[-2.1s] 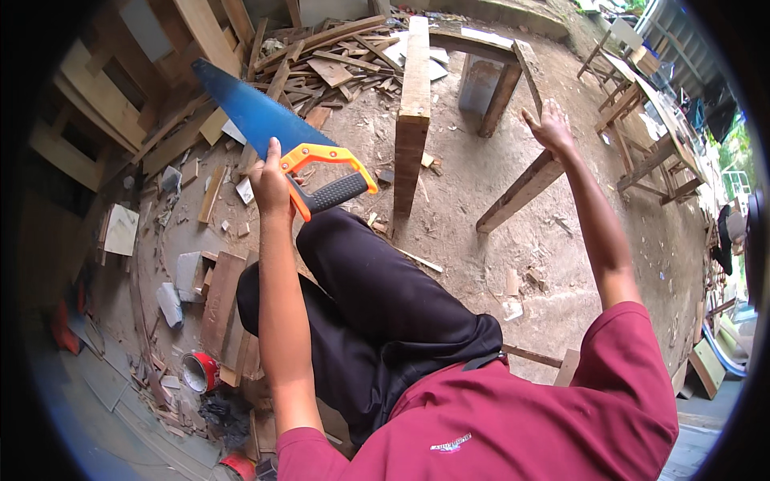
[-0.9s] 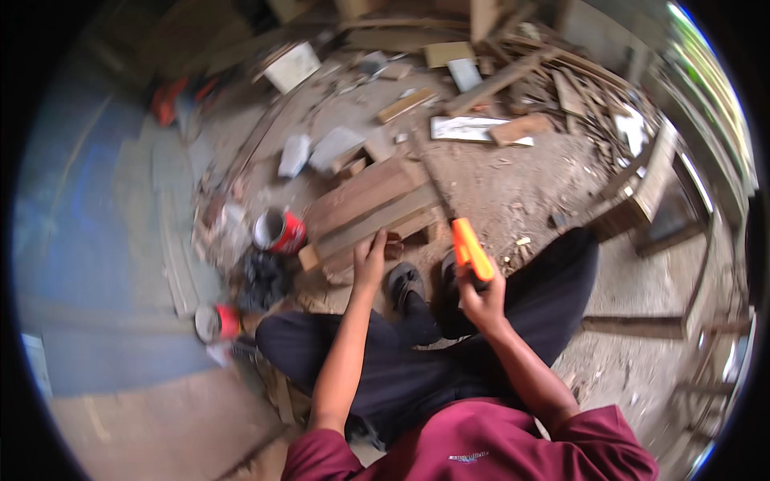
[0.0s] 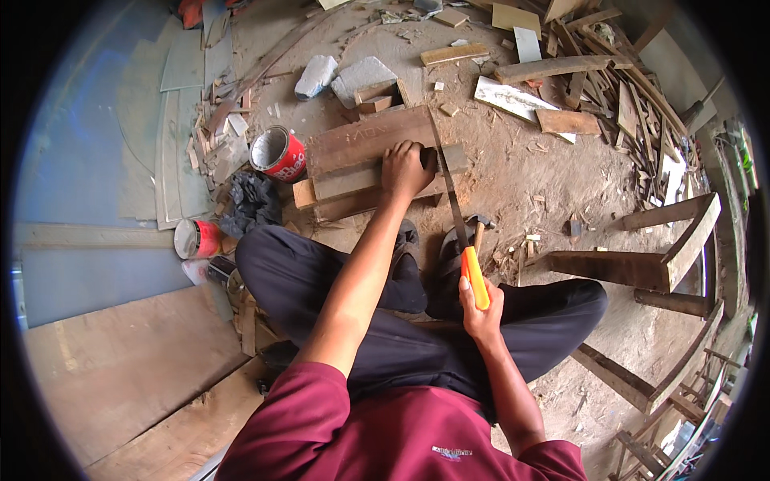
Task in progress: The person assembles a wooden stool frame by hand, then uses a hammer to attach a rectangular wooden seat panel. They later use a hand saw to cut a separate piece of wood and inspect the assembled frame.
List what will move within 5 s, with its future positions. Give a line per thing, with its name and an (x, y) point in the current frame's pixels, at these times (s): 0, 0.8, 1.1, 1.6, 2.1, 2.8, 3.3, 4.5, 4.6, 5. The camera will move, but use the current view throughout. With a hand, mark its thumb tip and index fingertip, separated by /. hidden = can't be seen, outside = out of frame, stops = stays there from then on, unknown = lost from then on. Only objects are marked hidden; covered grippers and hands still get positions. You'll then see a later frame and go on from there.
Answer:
hand saw with blue blade and orange handle: (460, 226) (459, 233) (460, 233) (459, 226) (460, 223) (466, 229) (457, 208) (459, 210) (468, 247) (462, 216)
right hand: (461, 279)/(464, 295) (463, 295)/(470, 304) (464, 296)/(470, 306) (463, 289)/(469, 299) (465, 288)/(469, 297) (476, 289)/(479, 297) (465, 267)/(467, 275) (471, 272)/(473, 277) (479, 308)/(480, 310) (472, 281)/(474, 284)

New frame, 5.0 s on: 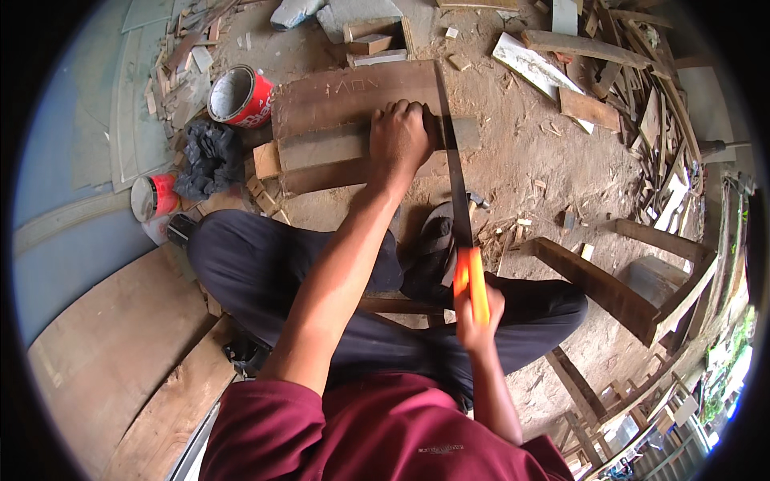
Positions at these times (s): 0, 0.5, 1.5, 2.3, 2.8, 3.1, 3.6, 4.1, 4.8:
hand saw with blue blade and orange handle: (461, 214) (457, 218) (463, 232) (457, 137) (458, 133) (465, 252) (462, 243) (467, 233) (460, 174)
right hand: (460, 295)/(461, 297) (458, 293)/(456, 296) (462, 311)/(462, 313) (459, 229)/(457, 234) (457, 214)/(457, 226) (469, 327)/(468, 327) (464, 310)/(464, 313) (466, 304)/(463, 303) (471, 249)/(464, 251)

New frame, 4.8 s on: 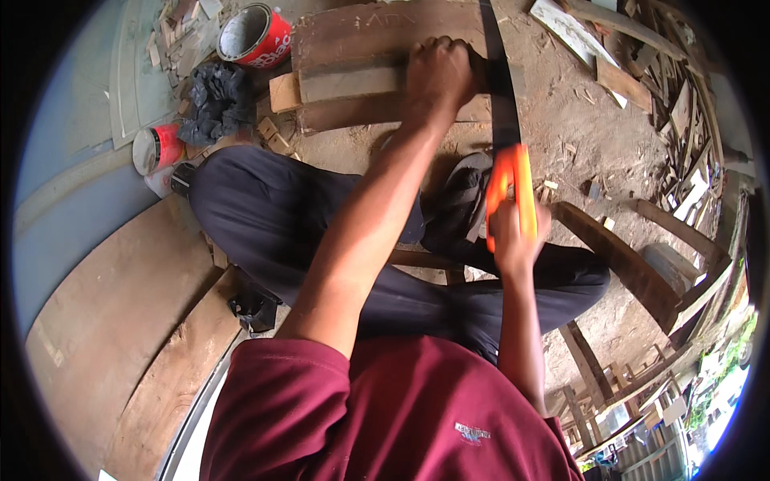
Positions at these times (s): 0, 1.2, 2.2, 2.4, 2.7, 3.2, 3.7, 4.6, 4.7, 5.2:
hand saw with blue blade and orange handle: (505, 123) (497, 225) (549, 157) (556, 169) (543, 174) stops
grey-brown wooden batten with a pale notched end: (395, 78) (401, 68) (423, 35) (471, 71) (471, 71) (471, 71) hidden hidden hidden hidden
left hand: (472, 55)/(464, 57) (458, 33)/(444, 39) (473, 24)/(465, 13) (603, 119)/(605, 101) (693, 271)/(680, 235) (680, 297)/(695, 259) (673, 284)/(703, 265) (677, 281)/(706, 267) (678, 281)/(706, 266) (689, 287)/(709, 265)
right hand: (511, 204)/(502, 206) (498, 270)/(495, 266) (527, 186)/(533, 190) (532, 207)/(543, 206) (626, 404)/(628, 396) (631, 377)/(621, 379) (638, 368)/(645, 375) (636, 372)/(642, 377) (639, 370)/(643, 377) (639, 375)/(637, 380)

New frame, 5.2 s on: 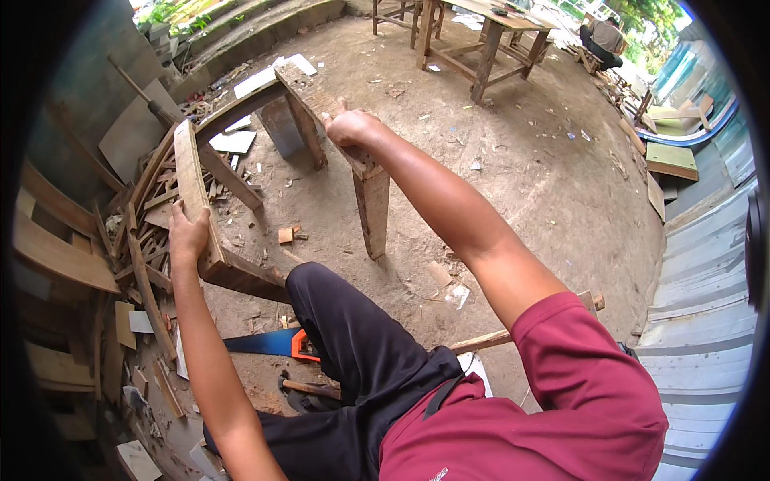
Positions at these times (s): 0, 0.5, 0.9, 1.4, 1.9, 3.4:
left hand: (203, 206)/(178, 196) (203, 212)/(185, 184) (204, 213)/(185, 185) (203, 187)/(184, 181) (207, 184)/(183, 176) unknown
right hand: (328, 119)/(343, 100) (311, 123)/(318, 98) (315, 126)/(320, 99) (295, 109)/(320, 81) (302, 105)/(310, 88) (303, 106)/(311, 92)

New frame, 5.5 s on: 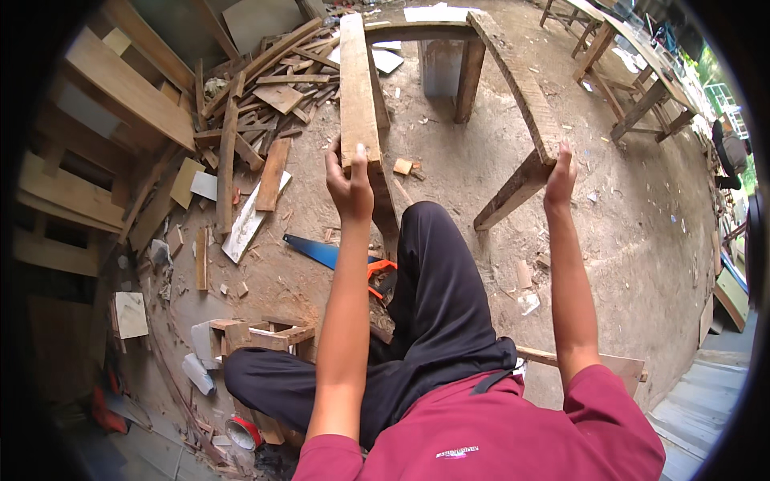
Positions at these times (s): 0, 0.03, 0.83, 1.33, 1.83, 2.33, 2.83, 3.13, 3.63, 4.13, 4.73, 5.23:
left hand: (356, 147)/(345, 135) (356, 147)/(345, 135) (355, 145)/(348, 133) (380, 113)/(327, 105) (378, 130)/(333, 101) (383, 89)/(339, 73) (385, 96)/(343, 79) unknown
right hand: (564, 139)/(551, 146) (564, 143)/(551, 151) (563, 145)/(550, 154) (521, 107)/(549, 100) (520, 116)/(545, 99) (496, 91)/(532, 72) (513, 53)/(546, 41) (508, 48)/(546, 36) (504, 89)/(528, 76) (450, 112)/(452, 110) (356, 318)/(365, 299) (378, 275)/(384, 266)

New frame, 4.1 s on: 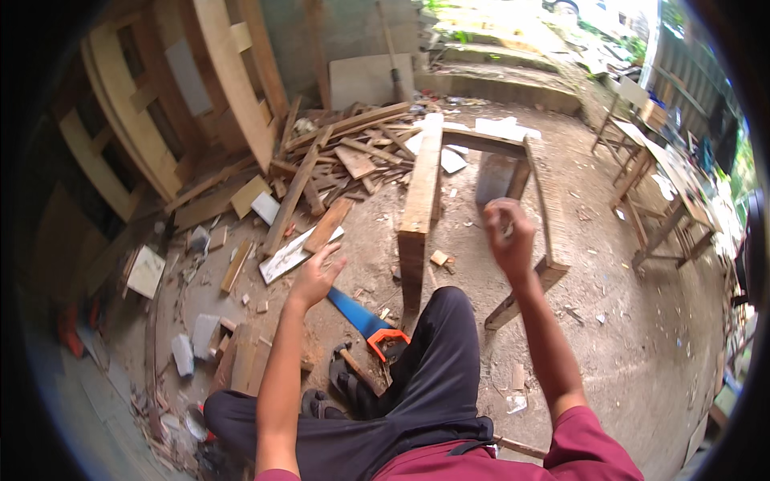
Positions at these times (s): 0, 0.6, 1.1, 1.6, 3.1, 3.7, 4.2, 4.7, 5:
hand saw with blue blade and orange handle: (365, 321) (365, 321) (371, 318) (363, 317) (306, 377) (292, 370) (306, 380) (311, 385) (258, 354)
grey-brown wooden batten with a pale notched end: (244, 361) (244, 361) (235, 382) (238, 389) stops
left hand: (344, 261)/(336, 247) (254, 394)/(229, 392) (270, 352)/(238, 350) (263, 353)/(240, 357) (261, 350)/(258, 352) stops
right hand: (490, 217)/(492, 215) (356, 372)/(370, 361) (389, 345)/(397, 340) (381, 348)/(388, 338) (347, 387)/(362, 391) (332, 382)/(344, 386) (350, 391)/(359, 394) (358, 402)/(367, 402) (292, 366)/(302, 369)

